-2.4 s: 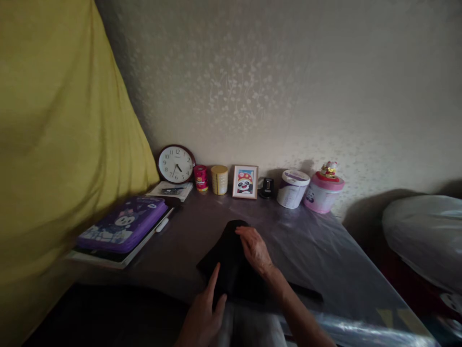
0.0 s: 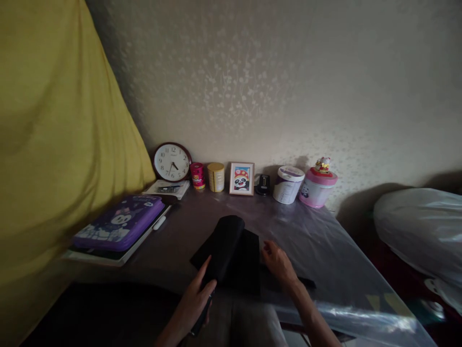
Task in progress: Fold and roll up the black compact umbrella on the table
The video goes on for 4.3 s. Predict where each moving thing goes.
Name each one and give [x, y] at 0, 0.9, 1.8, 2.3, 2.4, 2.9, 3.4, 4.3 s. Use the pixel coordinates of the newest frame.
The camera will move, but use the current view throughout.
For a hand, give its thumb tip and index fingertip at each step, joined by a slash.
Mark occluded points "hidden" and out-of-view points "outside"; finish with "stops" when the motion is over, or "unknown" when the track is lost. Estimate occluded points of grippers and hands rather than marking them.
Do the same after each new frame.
left hand: [216, 276]/[207, 258] [220, 280]/[212, 259] [218, 287]/[211, 266] [219, 286]/[217, 259] [219, 285]/[218, 260] [217, 285]/[214, 260] [218, 282]/[213, 261] [219, 280]/[210, 259]
right hand: [264, 249]/[260, 243] [245, 237]/[246, 231] [230, 234]/[231, 226] [221, 251]/[215, 250] [221, 252]/[215, 252] [241, 229]/[234, 225] [262, 235]/[255, 230] [248, 239]/[243, 236]

